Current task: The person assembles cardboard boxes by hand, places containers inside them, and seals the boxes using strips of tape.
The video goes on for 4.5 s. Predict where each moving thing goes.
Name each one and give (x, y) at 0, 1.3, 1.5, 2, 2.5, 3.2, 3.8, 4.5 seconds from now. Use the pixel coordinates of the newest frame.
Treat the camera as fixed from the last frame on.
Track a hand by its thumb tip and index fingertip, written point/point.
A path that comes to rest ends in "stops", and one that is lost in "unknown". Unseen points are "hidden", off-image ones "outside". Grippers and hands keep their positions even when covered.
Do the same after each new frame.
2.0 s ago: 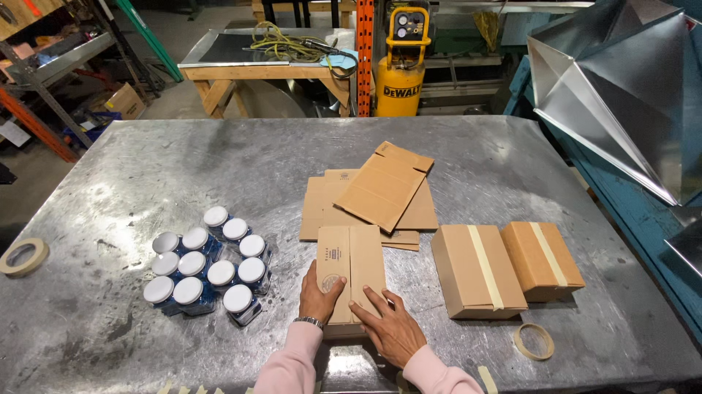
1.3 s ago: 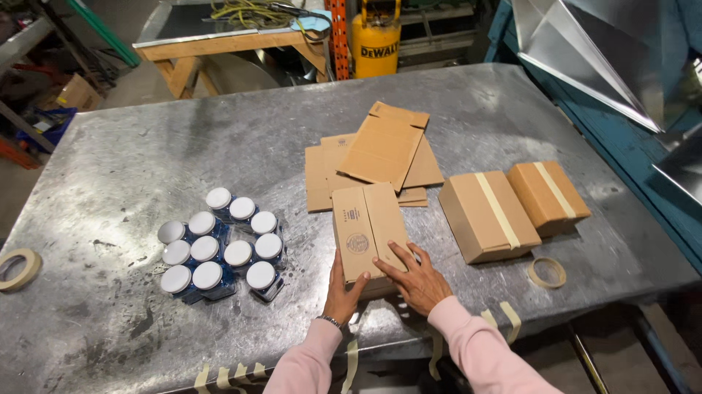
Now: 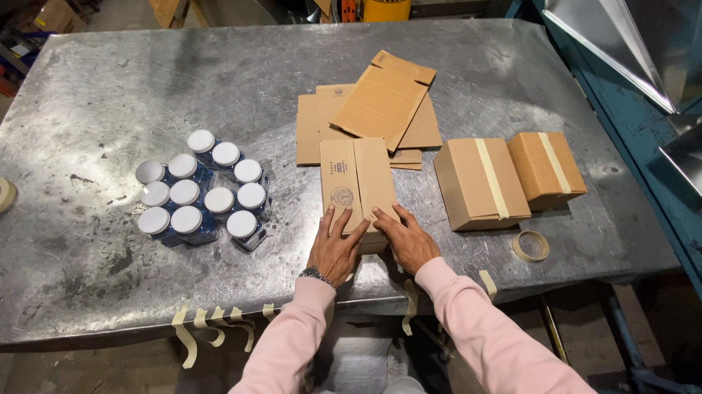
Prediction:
strip of masking tape: (480, 289) (480, 289) (480, 289) (480, 289) (505, 325) (397, 277) (392, 203) (381, 189)
left hand: (360, 238)/(369, 217) (355, 243)/(369, 223) (352, 248)/(369, 224) (349, 249)/(371, 222) (351, 251)/(372, 223) (360, 248)/(371, 223) stops
right hand: (383, 234)/(374, 224) (453, 344)/(453, 333) (447, 347)/(447, 339) (439, 331)/(440, 329) (507, 375)/(509, 370) (416, 238)/(408, 237) (364, 154)/(361, 150) (351, 139)/(352, 139)

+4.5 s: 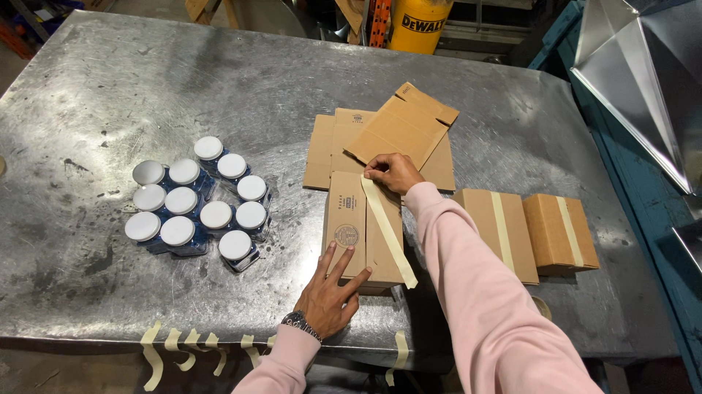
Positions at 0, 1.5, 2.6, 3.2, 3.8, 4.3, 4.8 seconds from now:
strip of masking tape: (388, 232) (387, 233) (364, 234) stops
left hand: (355, 295)/(372, 269) (414, 296)/(413, 274) (362, 305)/(368, 292) (364, 284)/(368, 273) (358, 282)/(369, 273) (366, 289)/(368, 277) (367, 285)/(366, 275)
right hand: (365, 174)/(366, 173) (378, 186)/(364, 179) (382, 187)/(364, 179) (362, 187)/(364, 176) (366, 180)/(370, 177) (365, 215)/(362, 203) (361, 213)/(363, 185)

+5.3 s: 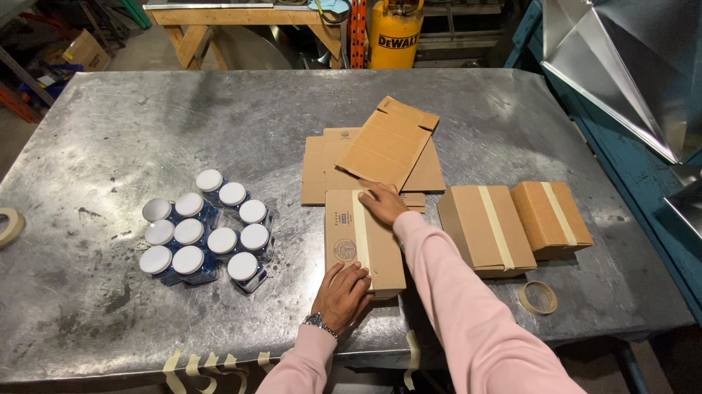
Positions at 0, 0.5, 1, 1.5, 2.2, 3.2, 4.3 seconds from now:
brown cardboard box with printed stamp: (363, 243) (363, 246) (367, 249) (367, 260) (359, 269) (354, 264) (358, 271)
strip of masking tape: (361, 234) (361, 240) (317, 252) hidden hidden hidden hidden
left hand: (370, 290)/(367, 279) (335, 245)/(326, 247) (319, 278)/(327, 257) (325, 246)/(322, 248) (336, 314)/(309, 279) (300, 273)/(289, 271) (325, 306)/(306, 270)
right hand: (361, 194)/(358, 188) (399, 231)/(394, 235) (411, 247)/(411, 228) (417, 256)/(402, 247) (408, 268)/(427, 249) (413, 282)/(422, 269) (398, 255)/(392, 230)

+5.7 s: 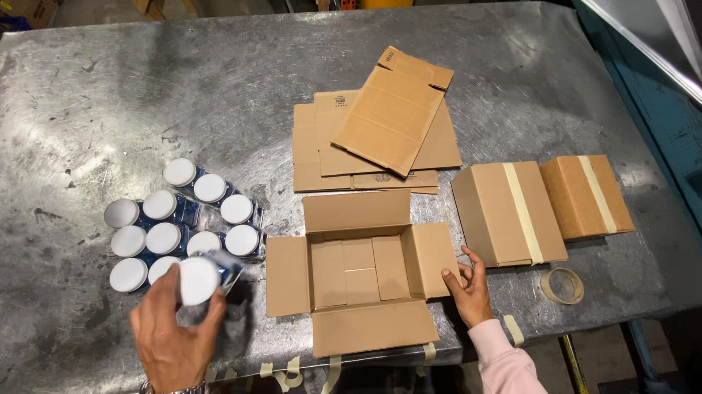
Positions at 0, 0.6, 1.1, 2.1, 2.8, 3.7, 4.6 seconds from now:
brown cardboard box with printed stamp: (360, 274) (362, 269) (364, 266) (374, 268) (365, 272) stops
blue jar with white lid: (206, 278) (363, 268) (364, 267) (364, 267) (364, 267) hidden hidden
left hand: (218, 290)/(176, 266) (364, 286)/(364, 248) (263, 276)/(265, 260) (318, 278)/(310, 255) (332, 269)/(295, 210) (321, 272)/(317, 248) (326, 274)/(325, 260)
right hand: (446, 272)/(464, 249) (446, 274)/(462, 250) (449, 273)/(464, 246) (450, 275)/(451, 264) (429, 359)/(412, 286) (413, 283)/(411, 252) (419, 287)/(408, 267)

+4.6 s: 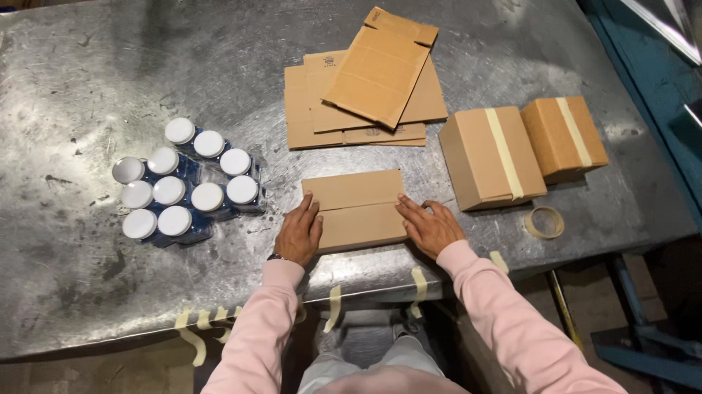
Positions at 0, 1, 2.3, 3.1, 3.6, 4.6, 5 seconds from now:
strip of masking tape: (419, 290) (419, 290) (373, 366) (385, 224) (385, 223) (385, 207) (362, 206)
left hand: (320, 216)/(318, 204) (326, 230)/(318, 205) (328, 230)/(320, 206) (327, 229)/(320, 208) (327, 230)/(320, 208) (382, 237)/(392, 230) (323, 228)/(324, 224)
right hand: (407, 223)/(396, 206) (435, 329)/(432, 323) (414, 318)/(410, 311) (402, 199)/(402, 193) (400, 201)/(411, 191) (414, 216)/(396, 207) (414, 219)/(396, 208)

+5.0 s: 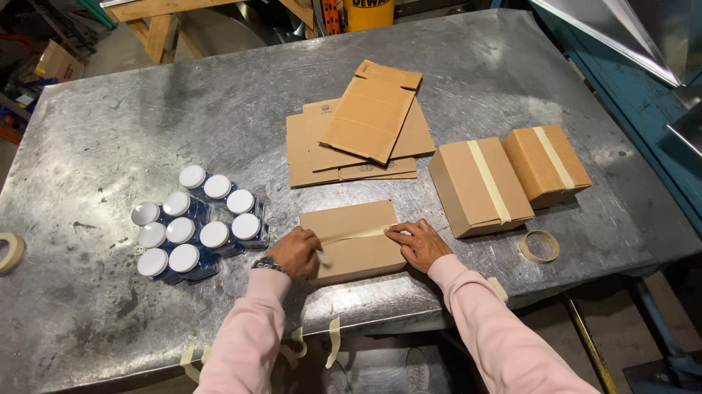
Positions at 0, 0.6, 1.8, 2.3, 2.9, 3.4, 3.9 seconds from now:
brown cardboard box with printed stamp: (352, 241) (351, 241) (350, 240) (349, 241) (348, 241) (362, 241) (405, 229)
strip of masking tape: (353, 235) (347, 235) (355, 233) (351, 235) (349, 234) (365, 232) (403, 228)
left hand: (318, 258)/(319, 254) (307, 240)/(301, 237) (340, 256)/(340, 239) (340, 254)/(315, 228) (339, 253)/(299, 236) (328, 240)/(293, 233) (380, 244)/(369, 233)
right hand: (405, 245)/(387, 236) (404, 246)/(386, 235) (344, 262)/(339, 241) (364, 251)/(387, 225) (366, 250)/(396, 221) (410, 240)/(434, 224) (429, 248)/(439, 232)

